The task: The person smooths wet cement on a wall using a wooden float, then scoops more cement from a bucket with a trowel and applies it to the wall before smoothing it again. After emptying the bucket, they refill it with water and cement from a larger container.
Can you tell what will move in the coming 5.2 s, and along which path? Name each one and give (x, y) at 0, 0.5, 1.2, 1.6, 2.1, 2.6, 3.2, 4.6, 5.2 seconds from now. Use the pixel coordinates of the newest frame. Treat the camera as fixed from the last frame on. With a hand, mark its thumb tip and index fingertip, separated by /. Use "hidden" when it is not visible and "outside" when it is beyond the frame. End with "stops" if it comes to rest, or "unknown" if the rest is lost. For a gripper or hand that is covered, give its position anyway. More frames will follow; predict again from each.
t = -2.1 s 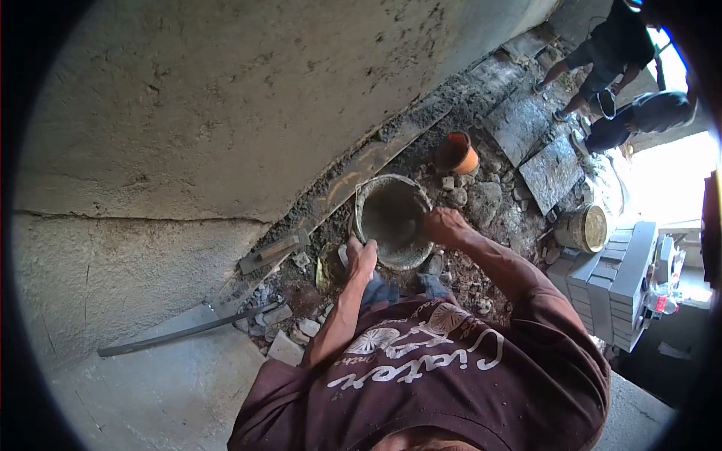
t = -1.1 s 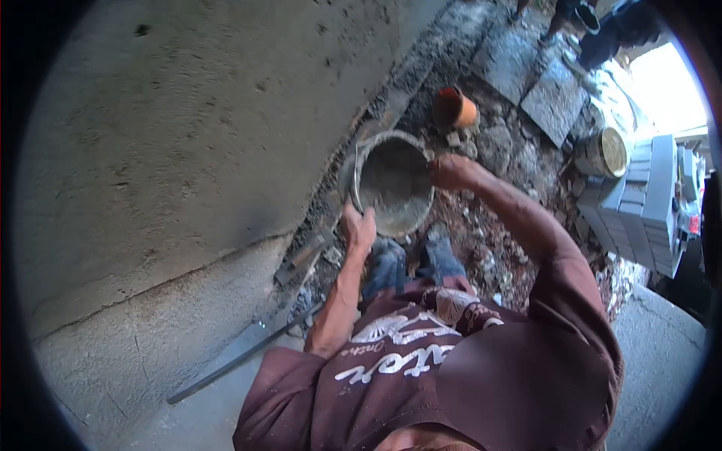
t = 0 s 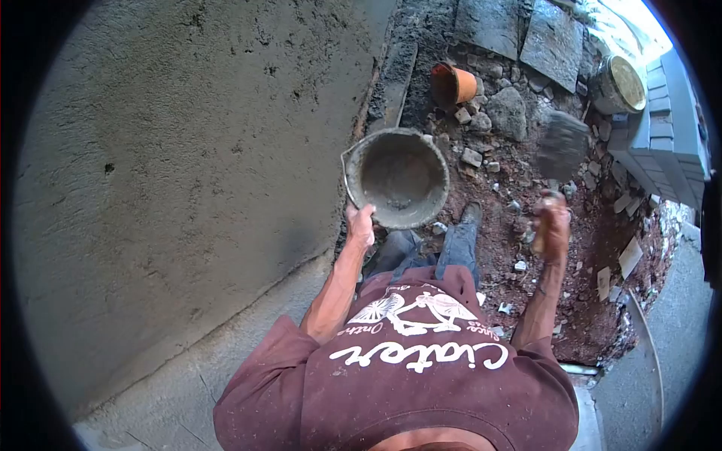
cement-coated dark bucket: (397, 178) (324, 232) (403, 190) (442, 163) (383, 152) (335, 203) (388, 170) (336, 194) (380, 164)
wooden-handled metal trowel: (557, 175) (306, 126) (427, 193) (456, 177) (551, 152) (322, 60) (414, 152) (315, 53) (409, 146)
left hand: (373, 205)/(368, 190) (312, 251)/(305, 239) (381, 217)/(376, 210) (414, 190)/(407, 173) (358, 181)/(352, 167) (320, 227)/(314, 214) (369, 199)/(362, 184) (322, 219)/(314, 208) (366, 199)/(350, 183)
right hand: (545, 199)/(545, 190) (290, 157)/(294, 160) (442, 199)/(444, 196) (468, 196)/(476, 198) (540, 174)/(540, 167) (328, 83)/(328, 80) (422, 166)/(427, 166) (321, 83)/(322, 82) (413, 160)/(421, 158)

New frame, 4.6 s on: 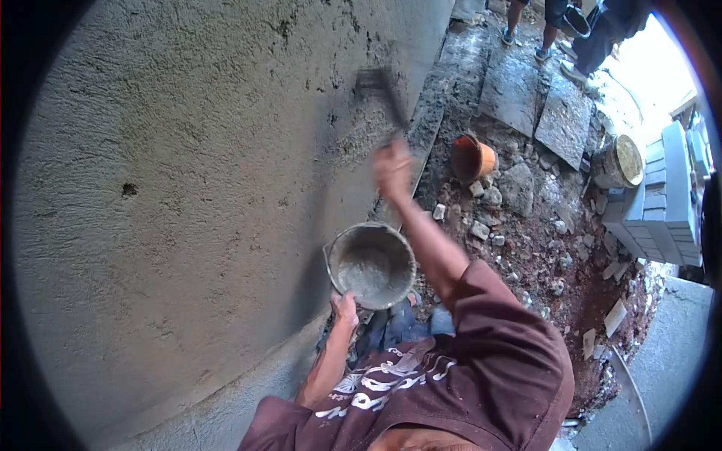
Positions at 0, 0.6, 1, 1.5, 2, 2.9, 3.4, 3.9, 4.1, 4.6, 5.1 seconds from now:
cement-coated dark bucket: (371, 265) (431, 246) (493, 244) (431, 246) (351, 304) (462, 263) (415, 251) (362, 284) (363, 291) (446, 254) (495, 241)
wooden-handled metal trowel: (396, 117) (456, 229) (506, 267) (610, 253) (353, 189) (470, 288) (604, 231) (372, 111) (355, 220) (454, 245) (492, 273)
left hand: (355, 290)/(345, 275) (414, 279)/(397, 260) (467, 271)/(460, 256) (405, 278)/(397, 264) (336, 328)/(325, 311) (434, 293)/(426, 279) (396, 285)/(386, 270) (348, 312)/(336, 296) (351, 322)/(338, 306) (428, 287)/(411, 270) (465, 278)/(458, 260)
right hand: (396, 153)/(395, 151) (460, 244)/(464, 241) (515, 282)/(520, 287) (598, 270)/(595, 263) (362, 225)/(365, 227) (480, 296)/(481, 300) (593, 248)/(591, 241) (381, 148)/(378, 158) (374, 264)/(382, 248) (478, 241)/(475, 236) (506, 257)/(500, 272)

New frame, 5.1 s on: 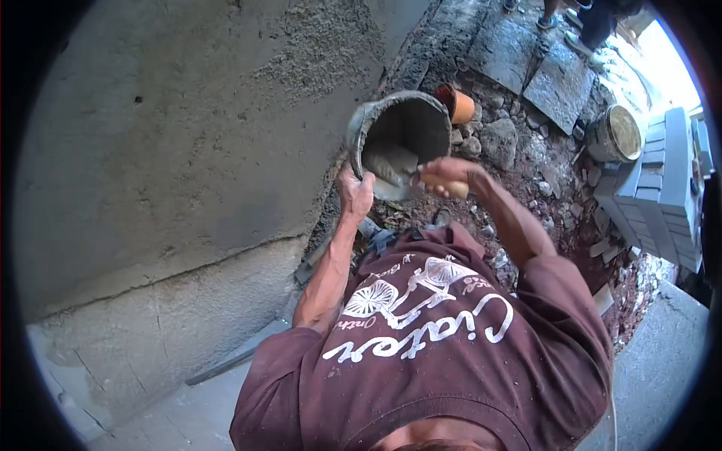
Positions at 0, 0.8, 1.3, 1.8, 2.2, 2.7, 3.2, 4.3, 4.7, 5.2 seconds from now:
cement-coated dark bucket: (400, 143) (316, 190) (300, 197) (352, 142) (395, 139) (361, 167) (306, 203) (367, 124) (395, 124) (342, 162)
wooden-handled metal trowel: (406, 178) (575, 146) (333, 177) (391, 124) (398, 171) (458, 145) (347, 110) (395, 99) (393, 160) (529, 94)
left hand: (368, 172)/(364, 157) (291, 213)/(285, 202) (281, 225)/(276, 214) (331, 180)/(317, 164) (366, 171)/(360, 148) (338, 187)/(329, 176) (288, 216)/(282, 205) (345, 149)/(334, 130) (360, 148)/(354, 126) (318, 178)/(317, 173)
right hand: (421, 164)/(416, 180) (499, 119)/(516, 125) (308, 198)/(313, 189) (382, 139)/(391, 136) (412, 164)/(404, 176) (460, 161)/(453, 156) (309, 129)/(317, 126) (405, 123)/(409, 121) (408, 148)/(398, 159) (474, 92)/(482, 87)

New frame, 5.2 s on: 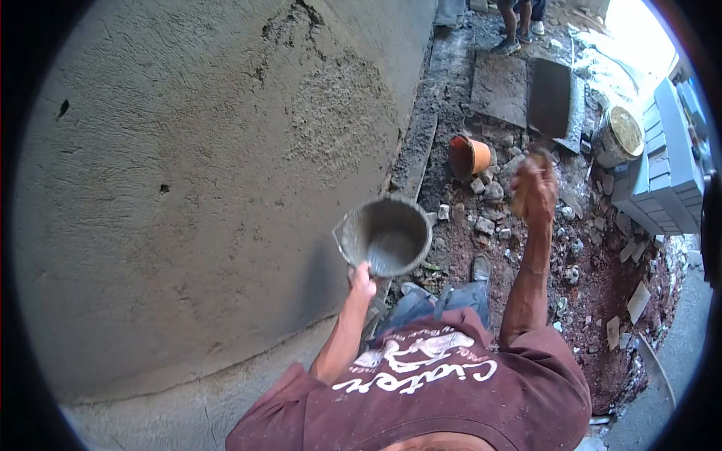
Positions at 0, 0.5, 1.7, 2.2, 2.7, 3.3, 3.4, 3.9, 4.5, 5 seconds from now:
cement-coated dark bucket: (385, 237) (358, 278) (552, 167) stops
wooden-handled metal trowel: (544, 130) (435, 34) (555, 181) stops
long wooden float: (362, 328) (362, 328) (362, 328) (362, 328) (362, 328) (392, 316) (394, 290) (412, 178) (310, 203) (279, 175)
left hand: (368, 259)/(364, 253) (341, 294)/(335, 291) (541, 167)/(530, 166) (440, 283)/(431, 286) (372, 316)/(364, 322) (392, 313)/(389, 320) (412, 298)/(403, 304) (426, 234)/(404, 221) (191, 405)/(189, 417) (165, 368)/(153, 381)
right hand: (526, 158)/(528, 149) (350, 64)/(358, 59) (521, 251)/(525, 248) (507, 262)/(512, 259) (498, 275)/(504, 269) (409, 286)/(410, 279) (398, 290)/(406, 279) (416, 193)/(424, 186) (315, 222)/(329, 212) (290, 198)/(303, 188)

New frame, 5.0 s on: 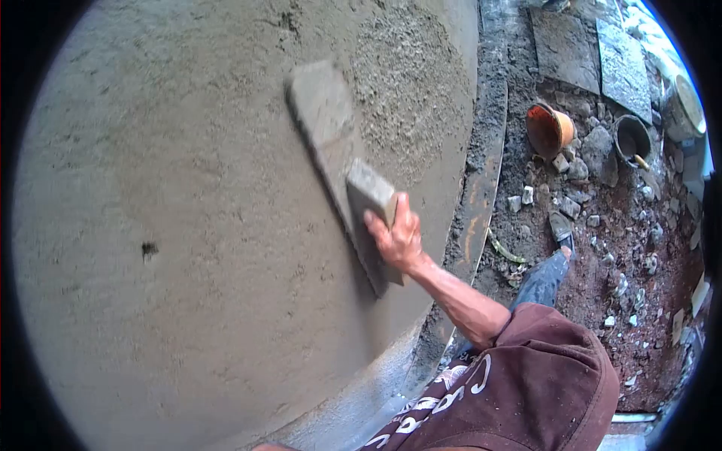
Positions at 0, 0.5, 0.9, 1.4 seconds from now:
long wooden float: (347, 180) (360, 136) (396, 55) (402, 52)
left hand: (222, 437)/outside (195, 405)/(173, 418) (183, 393)/(160, 406) (174, 380)/(150, 391)
right hand: (369, 214)/(387, 196) (379, 156)/(383, 133) (401, 16)/(409, 29) (408, 15)/(413, 24)

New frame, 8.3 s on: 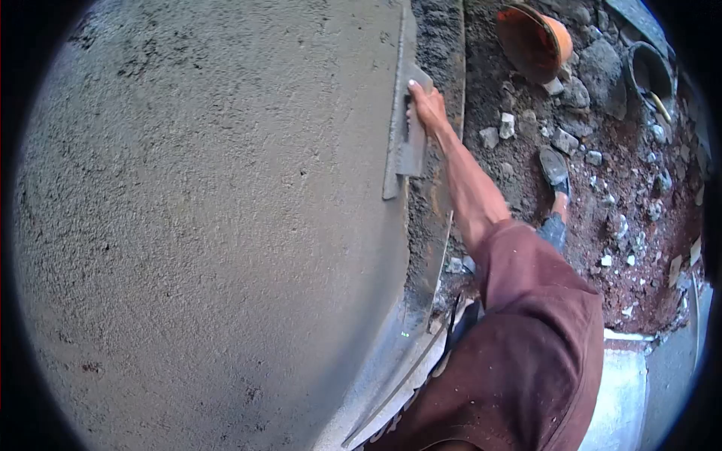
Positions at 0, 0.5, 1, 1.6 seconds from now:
long wooden float: hidden hidden (167, 116) (266, 217)

